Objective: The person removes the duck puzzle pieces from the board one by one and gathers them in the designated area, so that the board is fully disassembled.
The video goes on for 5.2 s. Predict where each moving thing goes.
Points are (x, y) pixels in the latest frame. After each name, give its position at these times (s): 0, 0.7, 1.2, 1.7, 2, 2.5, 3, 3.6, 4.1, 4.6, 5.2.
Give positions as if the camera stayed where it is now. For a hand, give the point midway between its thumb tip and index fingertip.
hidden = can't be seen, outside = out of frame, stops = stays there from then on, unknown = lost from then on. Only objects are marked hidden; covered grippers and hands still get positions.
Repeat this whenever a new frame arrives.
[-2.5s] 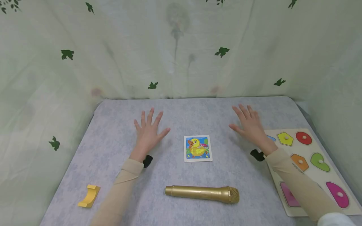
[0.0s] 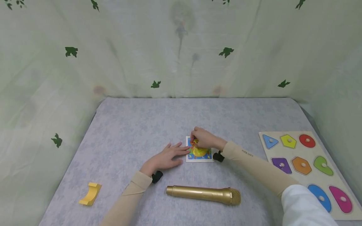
blue puzzle piece with orange beak: (192, 142) (192, 142) (191, 141) (191, 140) (193, 137) (217, 133) (217, 134) hidden hidden hidden hidden
right hand: (187, 144) (188, 142) (188, 142) (185, 139) (188, 136) (212, 131) (213, 132) (197, 138) (192, 143) (193, 143) (191, 139)

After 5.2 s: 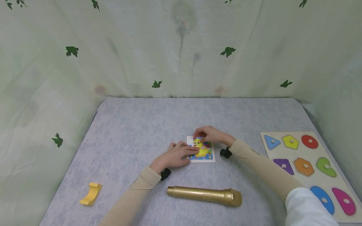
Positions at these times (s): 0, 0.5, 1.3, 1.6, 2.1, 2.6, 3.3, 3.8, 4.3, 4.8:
puzzle piece with duck head: (199, 140) (213, 134) (228, 135) (227, 135) hidden hidden hidden (229, 135) stops
blue and green corner puzzle piece: (207, 142) (207, 142) (207, 142) (207, 142) (207, 142) (207, 141) (208, 139) (231, 134) (240, 135) (240, 136)
left hand: (190, 155) (190, 155) (190, 156) (190, 156) (195, 154) (197, 156) stops
right hand: (192, 140) (206, 131) (222, 133) (221, 133) (203, 140) (201, 143) (202, 138) (224, 130) (233, 133) (233, 132)

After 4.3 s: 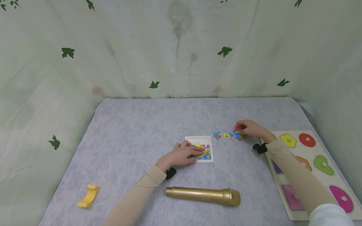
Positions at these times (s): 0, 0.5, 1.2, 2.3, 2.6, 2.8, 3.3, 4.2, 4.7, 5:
pink and yellow puzzle piece: (206, 147) (206, 147) (206, 147) (206, 147) (212, 143) (224, 142) (239, 145) stops
left hand: (196, 155) (196, 155) (193, 158) (194, 158) (194, 158) (194, 158) (194, 158) (194, 158) (188, 159) (186, 158)
right hand: (231, 132) (231, 132) (207, 142) (201, 146) (206, 140) (217, 138) (231, 142) (234, 140) (212, 144) (198, 147)

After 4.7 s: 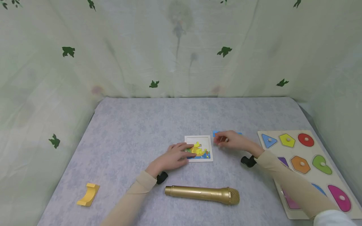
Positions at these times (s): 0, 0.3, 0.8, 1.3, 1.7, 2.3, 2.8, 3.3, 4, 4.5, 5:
yellow duck body puzzle piece: (197, 148) (197, 148) (198, 148) (198, 147) (200, 144) (226, 142) stops
right hand: (211, 144) (197, 146) (193, 146) (193, 148) (194, 142) (220, 139) (221, 140) (220, 141) (189, 147) (187, 148) (191, 141)

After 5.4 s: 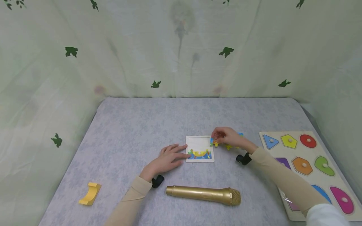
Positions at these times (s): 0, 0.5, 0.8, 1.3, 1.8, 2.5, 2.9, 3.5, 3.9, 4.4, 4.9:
blue corner puzzle piece with yellow tip: (208, 155) (208, 155) (208, 155) (208, 155) (207, 155) (207, 153) (218, 150) (241, 148) (241, 153) stops
right hand: (208, 139) (213, 141) (212, 141) (206, 145) (202, 153) (200, 152) (212, 146) (234, 144) (234, 150) (231, 150) (205, 150)

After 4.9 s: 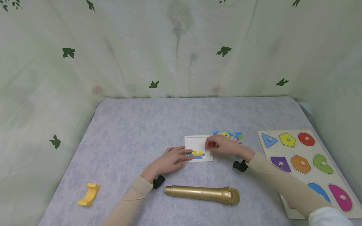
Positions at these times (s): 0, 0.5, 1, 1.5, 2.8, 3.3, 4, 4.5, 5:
yellow and blue duck belly puzzle piece: (198, 155) (198, 154) (198, 154) (216, 149) (228, 153) (228, 155) hidden hidden hidden
right hand: (204, 149) (195, 153) (193, 153) (211, 146) (221, 149) (201, 147) (186, 153) stops

